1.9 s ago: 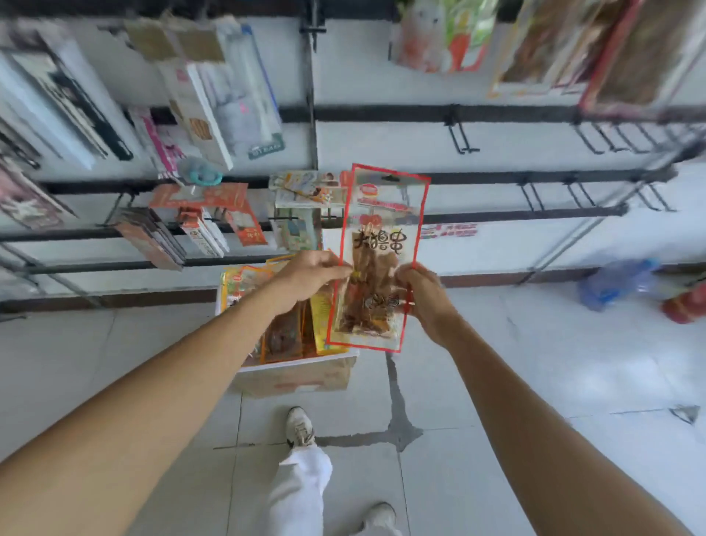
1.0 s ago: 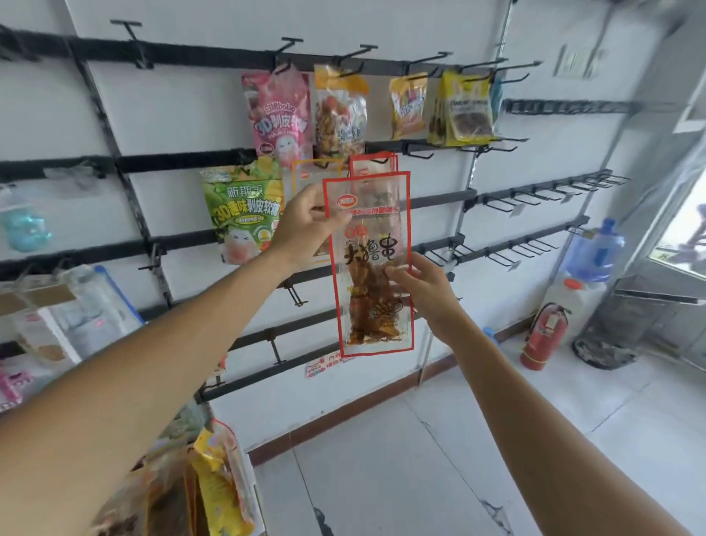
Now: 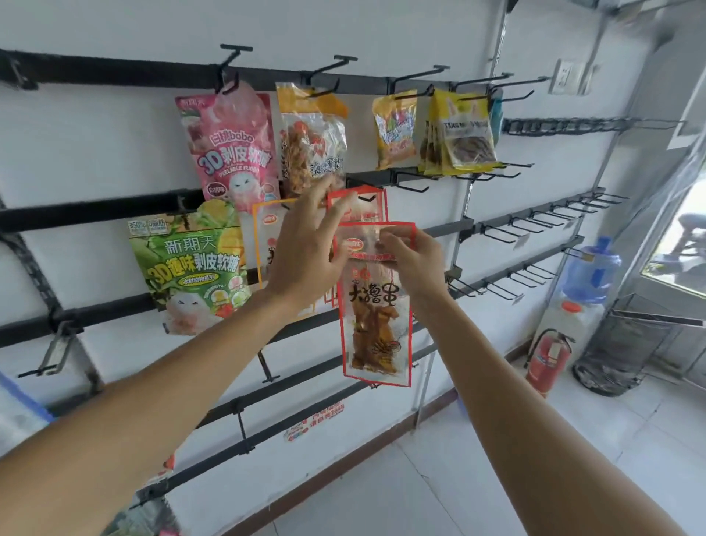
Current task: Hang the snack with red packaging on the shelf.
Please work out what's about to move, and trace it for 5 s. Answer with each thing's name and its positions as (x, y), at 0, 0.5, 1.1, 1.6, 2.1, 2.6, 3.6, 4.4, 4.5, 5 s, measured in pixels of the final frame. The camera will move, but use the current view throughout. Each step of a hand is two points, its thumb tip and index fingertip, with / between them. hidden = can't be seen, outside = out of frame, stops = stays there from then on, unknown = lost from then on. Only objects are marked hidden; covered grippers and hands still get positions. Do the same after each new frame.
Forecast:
red-edged skewer snack packet: (377, 304) (405, 268) (376, 252) (364, 252) (365, 243) stops
left hand: (341, 236)/(352, 198) (381, 246)/(382, 214) (361, 235)/(364, 208) (358, 245)/(349, 207) (339, 325)/(332, 294) (264, 496)/(236, 444) outside outside outside outside
right hand: (385, 238)/(381, 239) (400, 209)/(397, 211) (376, 195)/(377, 199) (372, 243)/(367, 217) (361, 313)/(350, 291) (276, 468)/(255, 425) outside outside outside outside

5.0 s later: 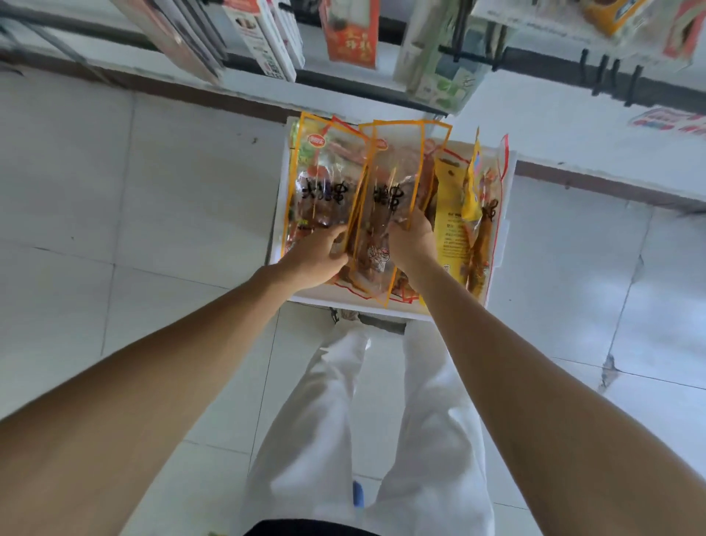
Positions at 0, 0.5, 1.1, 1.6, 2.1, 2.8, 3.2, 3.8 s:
orange-edged skewer snack packet: (386, 210) (434, 219) hidden hidden hidden hidden hidden hidden
left hand: (344, 253)/(345, 223) (358, 248)/(359, 206) unknown
right hand: (398, 228)/(390, 223) (464, 264)/(458, 252) unknown

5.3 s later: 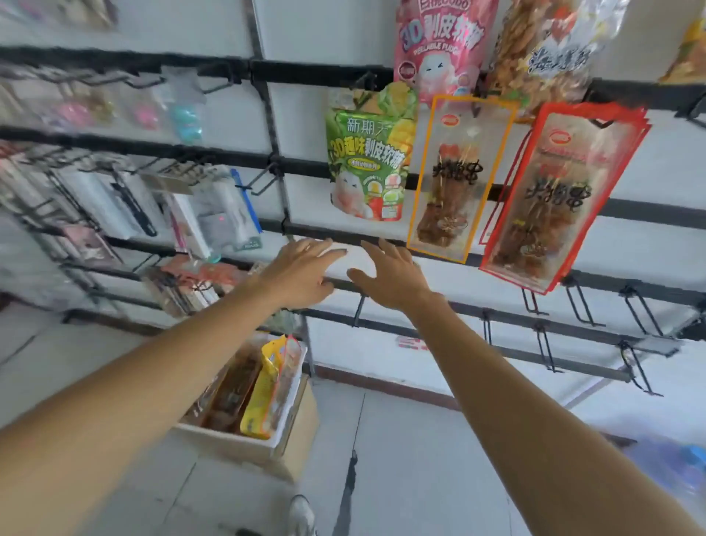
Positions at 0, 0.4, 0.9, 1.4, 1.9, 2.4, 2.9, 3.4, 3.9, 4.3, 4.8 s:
orange-edged skewer snack packet: (234, 387) (234, 387) (234, 387) (234, 387) (241, 376) (231, 379) (214, 360) (231, 325) (307, 301) (398, 299) (454, 295)
left hand: (331, 282)/(345, 247) (218, 336)/(227, 299) (169, 382)/(183, 355) (174, 401)/(190, 383) (199, 414)/(214, 402) (189, 417)/(207, 399) (182, 376)/(193, 365) (192, 344)/(202, 336) (260, 333)/(261, 334) (340, 302)/(369, 311) (444, 231)/(458, 212)
right hand: (350, 270)/(365, 241) (242, 332)/(256, 301) (197, 385)/(215, 365) (211, 393)/(220, 388) (225, 407)/(237, 400) (225, 393)/(231, 395) (211, 391)/(210, 386) (223, 371)/(217, 358) (238, 341)/(308, 303) (378, 354)/(372, 321) (435, 343)/(438, 304)

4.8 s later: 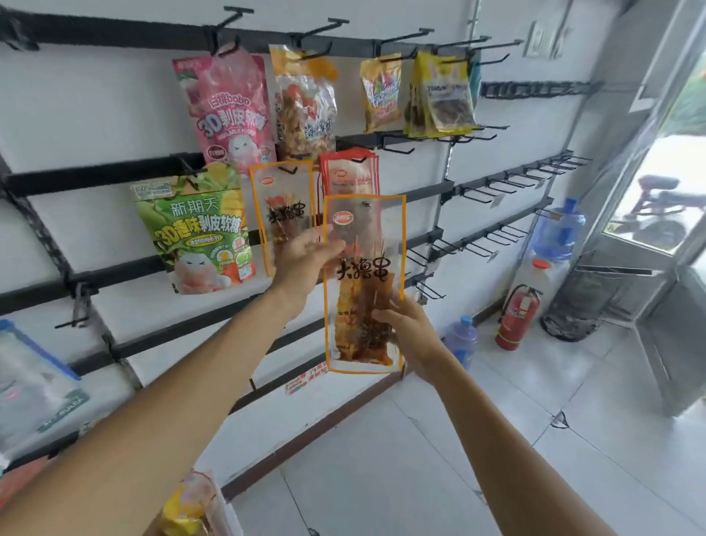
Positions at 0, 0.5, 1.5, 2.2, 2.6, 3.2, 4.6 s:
orange-edged skewer snack packet: (364, 284) (365, 246) (310, 224) (293, 221) (287, 220) stops
left hand: (343, 244)/(339, 231) (351, 206)/(349, 204) (283, 200)/(286, 170) (291, 227)/(292, 199) (286, 321)/(278, 289) (215, 489)/(190, 466) outside
right hand: (376, 319)/(365, 292) (389, 228)/(385, 219) (304, 167)/(306, 179) (300, 229)/(296, 220) (311, 282)/(303, 277) (235, 454)/(219, 430) outside

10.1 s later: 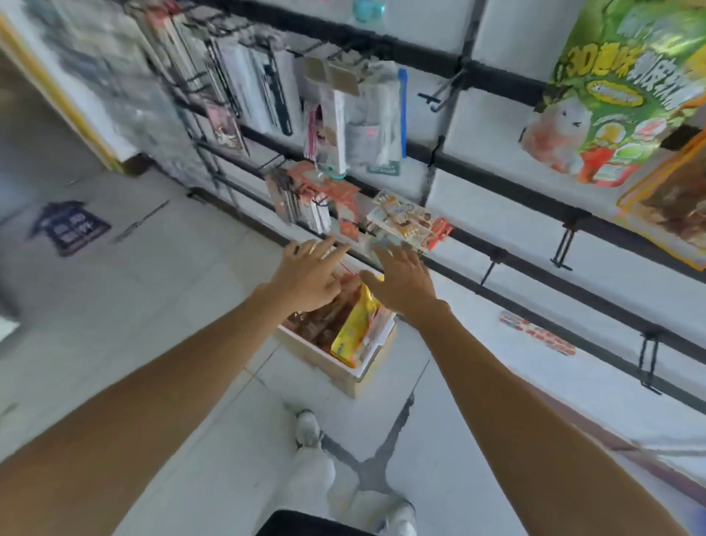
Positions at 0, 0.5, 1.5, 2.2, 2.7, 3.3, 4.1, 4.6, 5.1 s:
red-edged skewer snack packet: (314, 318) (314, 318) (312, 291) (323, 233) (374, 179) (479, 218) outside outside outside
left hand: (342, 277)/(347, 242) (277, 283)/(290, 259) (289, 291)/(293, 292) (299, 239)/(302, 236) (369, 197)/(371, 177) (438, 220)/(448, 219) outside outside outside
right hand: (363, 271)/(373, 243) (308, 272)/(316, 262) (310, 305)/(314, 300) (321, 246)/(324, 244) (372, 222)/(370, 198) (517, 228)/(559, 216) outside outside outside

